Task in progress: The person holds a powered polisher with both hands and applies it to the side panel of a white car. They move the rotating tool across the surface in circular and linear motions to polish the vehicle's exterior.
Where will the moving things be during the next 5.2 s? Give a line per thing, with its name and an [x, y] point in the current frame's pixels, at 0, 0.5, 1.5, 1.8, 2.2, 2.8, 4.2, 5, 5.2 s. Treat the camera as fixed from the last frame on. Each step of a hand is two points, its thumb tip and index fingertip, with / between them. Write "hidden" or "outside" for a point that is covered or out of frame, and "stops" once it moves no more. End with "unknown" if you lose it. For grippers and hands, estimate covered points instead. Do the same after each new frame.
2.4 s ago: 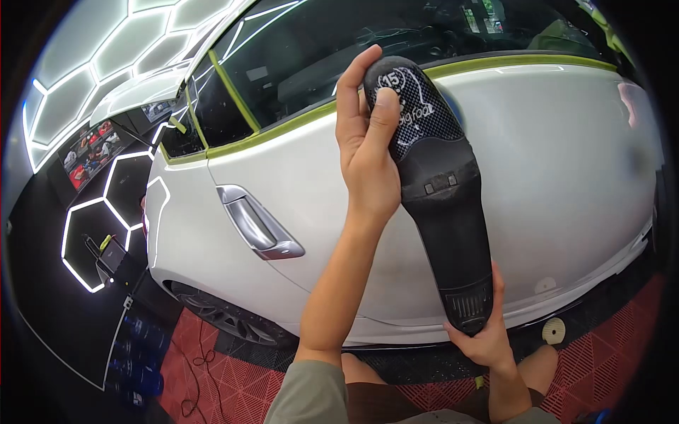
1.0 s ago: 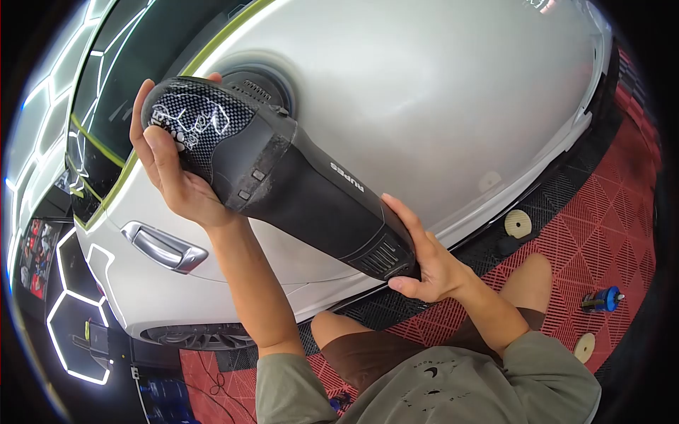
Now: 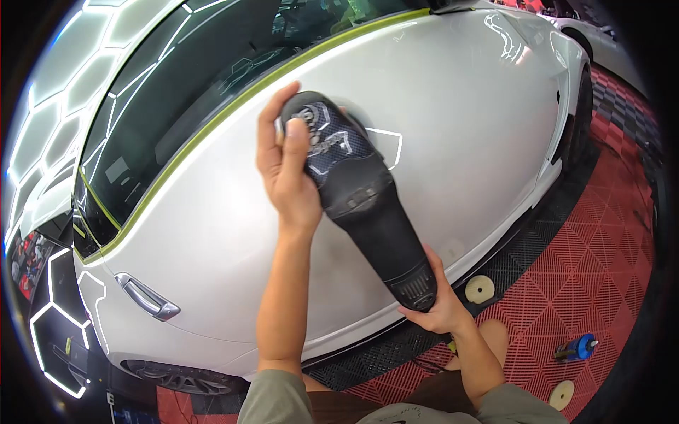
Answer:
black electric polisher: [359, 199] [368, 219] [181, 327] [228, 316] [359, 252] [349, 279] [207, 361] [285, 323] [329, 300]
left hand: [295, 118]/[297, 85] [296, 148]/[294, 114] [129, 318]/[126, 292] [161, 305]/[158, 273] [296, 211]/[294, 172] [285, 259]/[279, 217] [171, 371]/[164, 354] [225, 341]/[218, 304] [281, 317]/[270, 270]
right hand: [400, 309]/[421, 240] [393, 329]/[417, 271] [264, 376]/[245, 333] [316, 369]/[303, 322] [394, 335]/[413, 279] [383, 348]/[399, 299] [280, 382]/[254, 351] [356, 362]/[351, 320] [387, 349]/[390, 302]

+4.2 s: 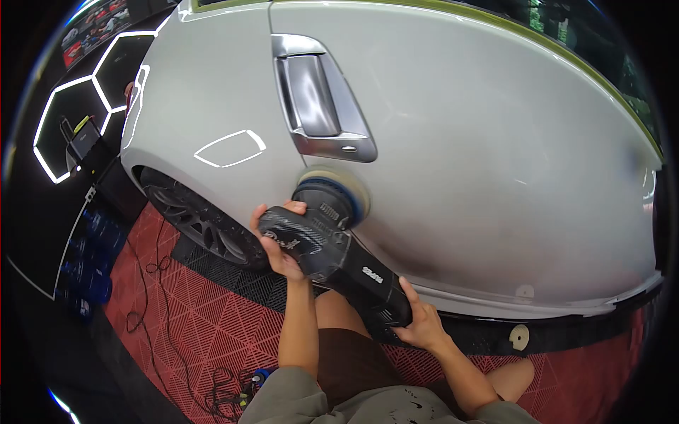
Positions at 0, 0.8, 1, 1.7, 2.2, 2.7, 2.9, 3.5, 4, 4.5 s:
black electric polisher: [334, 254] [517, 283] [555, 287] [594, 298] [478, 259] [484, 252] [558, 259] [615, 285] [543, 230] [423, 188]
left hand: [260, 241]/[262, 203] [548, 289]/[547, 232] [598, 297]/[599, 247] [635, 286]/[645, 256] [485, 228]/[474, 161] [464, 193]/[462, 131] [605, 218]/[591, 165] unknown
right hand: [391, 324]/[404, 276] [481, 345]/[517, 307] [506, 347]/[541, 311] [516, 348]/[530, 331] [456, 338]/[496, 293] [466, 340]/[507, 287] [508, 346]/[547, 298] [537, 347]/[553, 324] [487, 333]/[531, 282] [426, 317]/[472, 256]

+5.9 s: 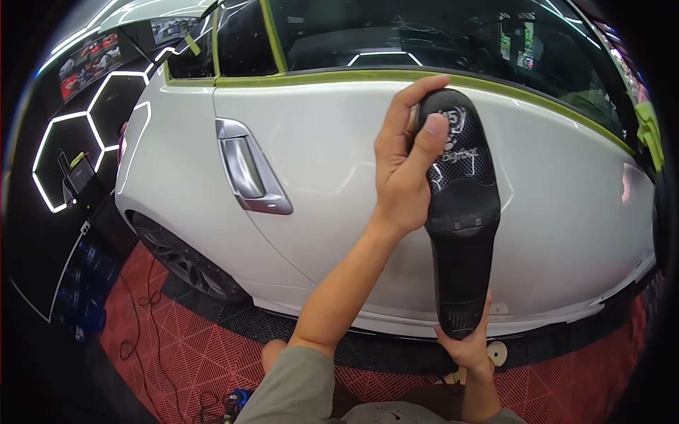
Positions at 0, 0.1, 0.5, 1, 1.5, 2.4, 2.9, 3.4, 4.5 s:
black electric polisher: [462, 212] [416, 207] [315, 191] [307, 198] [566, 202] [467, 161] [282, 137] [211, 123] [419, 150]
left hand: [442, 115]/[443, 80] [365, 111]/[375, 76] [241, 119]/[253, 87] [223, 136]/[242, 103] [582, 109]/[579, 86] [422, 39]/[428, 25] [212, 57]/[225, 33] [160, 71]/[169, 53] [337, 34]/[357, 12]
right hand: [439, 330]/[479, 275] [417, 325]/[457, 266] [363, 310]/[396, 246] [362, 317]/[391, 250] [509, 317]/[547, 266] [442, 303]/[481, 254] [330, 268]/[369, 200] [267, 227]/[283, 155] [430, 296]/[473, 224]

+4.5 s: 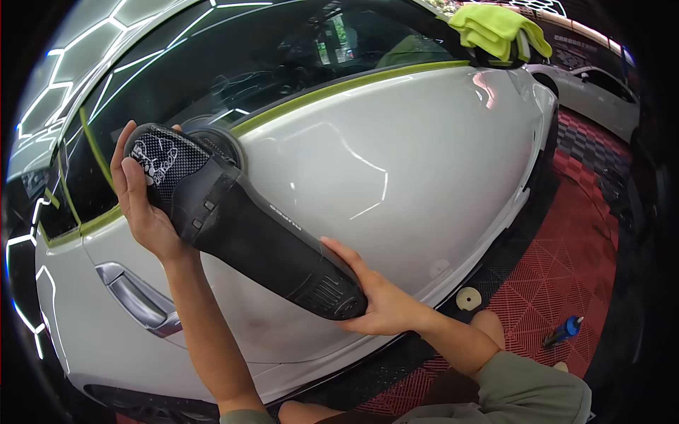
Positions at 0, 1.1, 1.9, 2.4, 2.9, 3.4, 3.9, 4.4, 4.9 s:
black electric polisher: [228, 214] [362, 204] [200, 309] [223, 303] [416, 202] [464, 202] [254, 323] [303, 317] [457, 228]
left hand: [122, 160]/[135, 125] [299, 112]/[296, 88] [107, 268]/[111, 231] [122, 282]/[119, 238] [379, 123]/[369, 99] [464, 143]/[445, 115] [183, 295]/[164, 246] [233, 305]/[210, 259] [469, 177]/[452, 148]
right hand: [338, 317]/[326, 236] [408, 313]/[412, 246] [304, 388]/[290, 311] [332, 366]/[312, 300] [442, 305]/[449, 237] [458, 304]/[462, 267] [341, 387]/[335, 325] [381, 374]/[374, 317] [455, 313]/[462, 264]

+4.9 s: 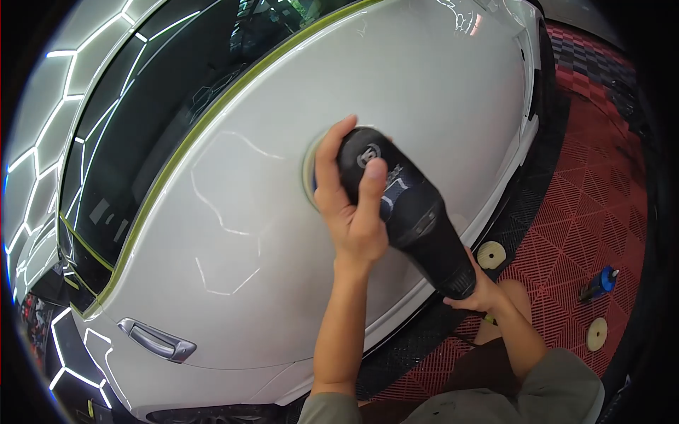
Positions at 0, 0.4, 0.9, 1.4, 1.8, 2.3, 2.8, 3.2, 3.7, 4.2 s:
black electric polisher: [412, 215] [441, 216] [251, 360] [286, 341] [434, 232] [411, 272] [267, 370] [249, 391] [240, 395] [264, 376]
left hand: [379, 160]/[349, 122] [415, 179]/[382, 134] [191, 378]/[174, 342] [226, 365]/[204, 329] [429, 203]/[393, 164] [372, 287]/[336, 251] [224, 405]/[207, 383] [213, 415]/[197, 396] [206, 421]/[192, 402] [207, 404]/[194, 380]
right hand: [446, 304]/[449, 242] [450, 305]/[453, 275] [347, 383]/[327, 340] [374, 364]/[358, 318] [439, 309]/[444, 261] [433, 327]/[431, 297] [357, 374]/[326, 342] [333, 387]/[299, 362] [322, 395]/[288, 370] [357, 389]/[332, 348]

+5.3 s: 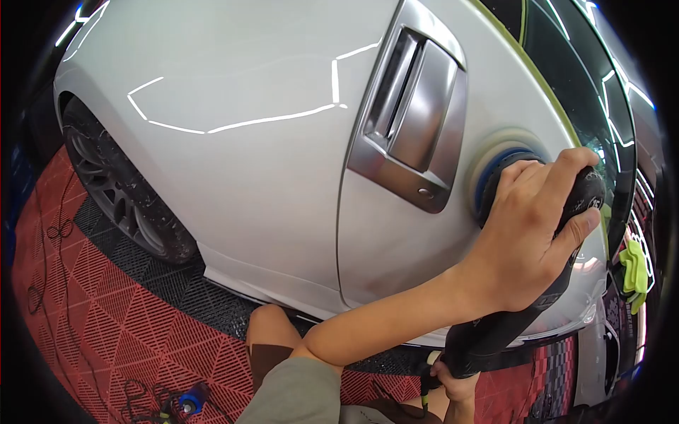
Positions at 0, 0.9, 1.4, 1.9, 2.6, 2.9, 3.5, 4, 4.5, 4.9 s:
black electric polisher: [530, 276] [569, 182] [570, 109] [527, 25] [577, 108] [590, 182] [600, 286] [594, 304] [579, 289] [557, 254]
left hand: [590, 218]/[586, 159] [613, 69]/[588, 43] unknown
right hand: [430, 368]/[441, 354] [454, 330]/[464, 314] [461, 290]/[491, 250] [452, 253]/[513, 168] [471, 299]/[532, 214] [494, 329]/[540, 256] [533, 346]/[562, 315] [535, 349]/[546, 329] [501, 360]/[531, 318] [459, 361]/[504, 300]

